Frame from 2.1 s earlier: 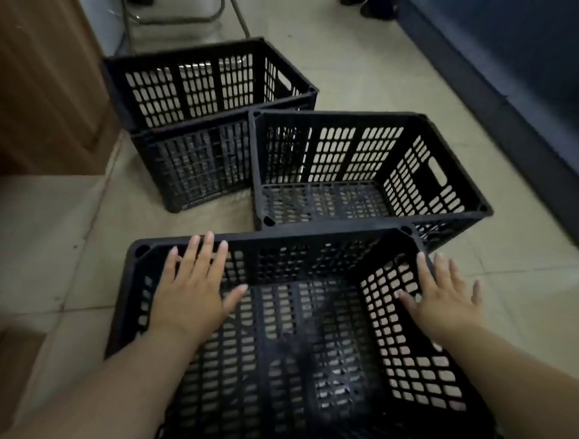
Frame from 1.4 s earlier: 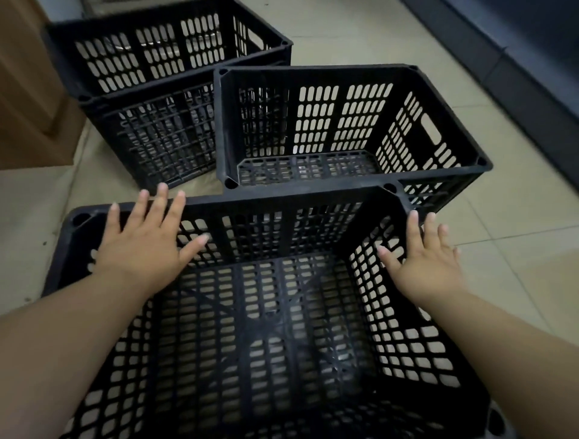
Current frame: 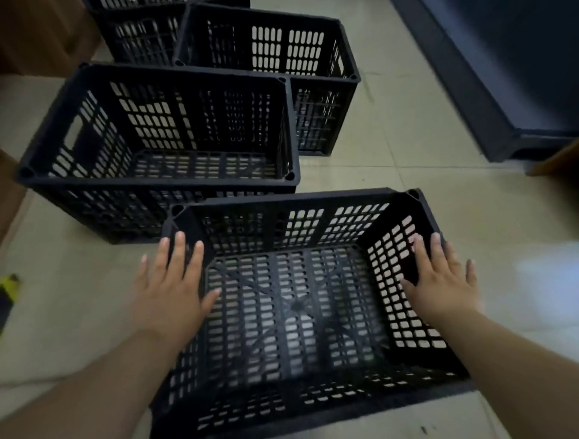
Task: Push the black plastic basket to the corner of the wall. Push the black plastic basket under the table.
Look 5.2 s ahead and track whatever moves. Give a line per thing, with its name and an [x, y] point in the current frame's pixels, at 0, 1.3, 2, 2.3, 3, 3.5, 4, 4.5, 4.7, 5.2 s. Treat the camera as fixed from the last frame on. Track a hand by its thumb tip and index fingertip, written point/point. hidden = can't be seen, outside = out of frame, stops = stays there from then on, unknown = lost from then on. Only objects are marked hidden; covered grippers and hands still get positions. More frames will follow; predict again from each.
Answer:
black plastic basket: [303, 312] [174, 425] hidden hidden outside outside outside stops
left hand: [221, 278]/[191, 233] outside unknown
right hand: [402, 272]/[421, 233] [327, 318]/[309, 274] unknown

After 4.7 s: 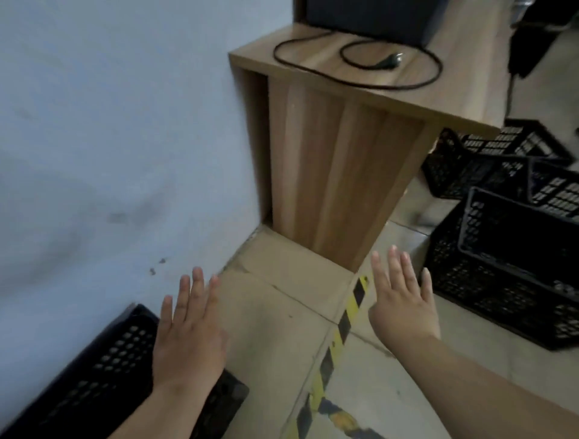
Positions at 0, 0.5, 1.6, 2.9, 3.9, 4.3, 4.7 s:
black plastic basket: [507, 267] [507, 267] [507, 267] [510, 273] [422, 334] [365, 335] [328, 315]
left hand: [217, 344]/[207, 282] [514, 269]/[515, 222] [490, 215]/[493, 192] [459, 225]/[472, 206] [368, 414]/[349, 355] [293, 435]/[276, 371] [247, 410]/[235, 347]
right hand: [383, 292]/[382, 244] outside outside outside [502, 265]/[483, 237] [430, 257]/[411, 232] [387, 241]/[358, 223]

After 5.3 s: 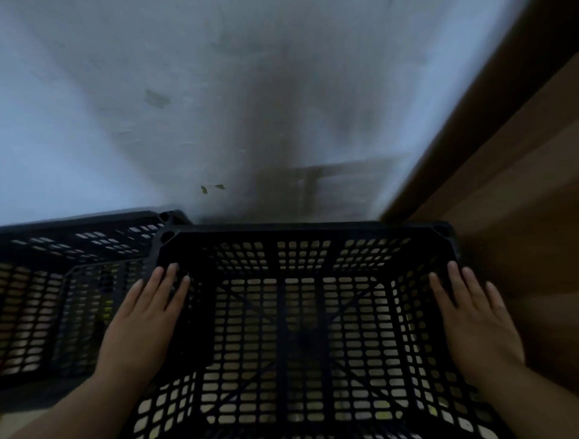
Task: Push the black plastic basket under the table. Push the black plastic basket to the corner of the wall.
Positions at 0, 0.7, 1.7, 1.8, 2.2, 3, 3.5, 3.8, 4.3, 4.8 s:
black plastic basket: [303, 335] [290, 279] [286, 291] stops
left hand: [152, 346]/[178, 283] [185, 278]/[194, 237] [196, 321]/[214, 250] [207, 358]/[235, 284] outside unknown
right hand: [454, 337]/[439, 281] [394, 244]/[387, 213] [432, 349]/[470, 281] [479, 429]/[527, 356] unknown

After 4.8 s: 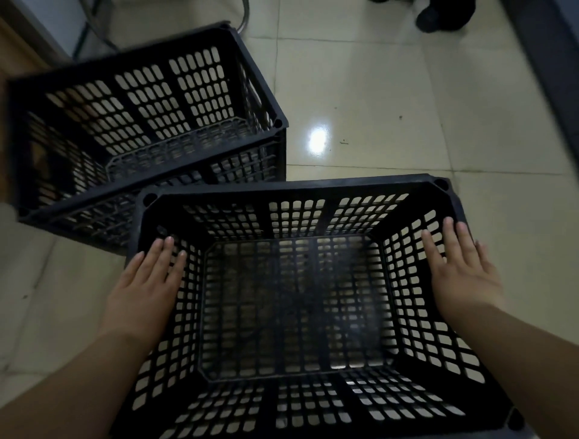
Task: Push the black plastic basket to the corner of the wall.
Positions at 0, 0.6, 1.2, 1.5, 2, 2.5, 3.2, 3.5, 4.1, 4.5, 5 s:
black plastic basket: [303, 303] outside hidden hidden hidden hidden hidden hidden hidden hidden hidden
right hand: [450, 273]/[434, 220] [372, 419]/[277, 342] unknown

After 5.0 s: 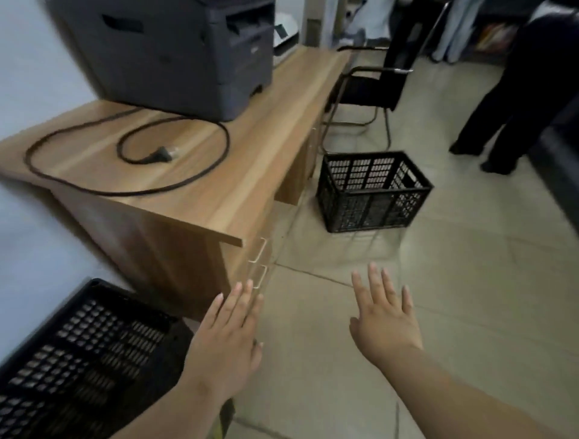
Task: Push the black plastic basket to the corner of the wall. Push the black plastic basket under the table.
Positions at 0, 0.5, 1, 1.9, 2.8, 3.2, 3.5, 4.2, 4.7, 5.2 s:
black plastic basket: [371, 192] [371, 192] [371, 192] [371, 192] [368, 186] [373, 177] [368, 195] [339, 320] outside outside
left hand: [260, 344]/[251, 305] [350, 255]/[347, 220] [364, 160]/[361, 138] [343, 170]/[337, 157] [329, 171]/[331, 159] [335, 166]/[334, 152] [337, 193]/[333, 178] [331, 414]/[304, 389] outside outside
right hand: [355, 308]/[358, 261] [443, 233]/[455, 201] [425, 165]/[435, 143] [407, 168]/[406, 155] [408, 162]/[404, 152] [413, 149]/[406, 137] [409, 155]/[397, 147] [365, 229]/[346, 218] [295, 317]/[275, 306] [200, 324]/[178, 309]

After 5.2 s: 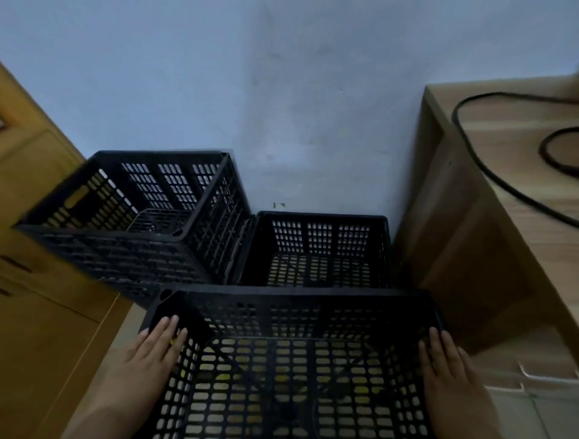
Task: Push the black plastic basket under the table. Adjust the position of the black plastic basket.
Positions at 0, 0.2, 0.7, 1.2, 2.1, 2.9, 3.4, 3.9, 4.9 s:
black plastic basket: [136, 217] [136, 217] [136, 217] [136, 217] [136, 217] [136, 217] [136, 217] [155, 212] [162, 218]
black plastic basket: [289, 376] [297, 340] [303, 266] [311, 219] [316, 202] [303, 200] stops
left hand: [159, 390]/[190, 319] [185, 315]/[202, 278] [209, 248]/[225, 231] [217, 192]/[237, 171] [231, 199]/[248, 166] [190, 166]/[185, 159] [58, 195]/[50, 176] [59, 212]/[51, 186] [72, 197]/[77, 171]
right hand: [423, 359]/[421, 321] [425, 316]/[423, 310] [404, 274]/[407, 240] [437, 216]/[435, 189] [398, 181]/[401, 153] [316, 198]/[326, 163] [180, 216]/[197, 189] [200, 219]/[203, 192] [212, 201]/[214, 178]

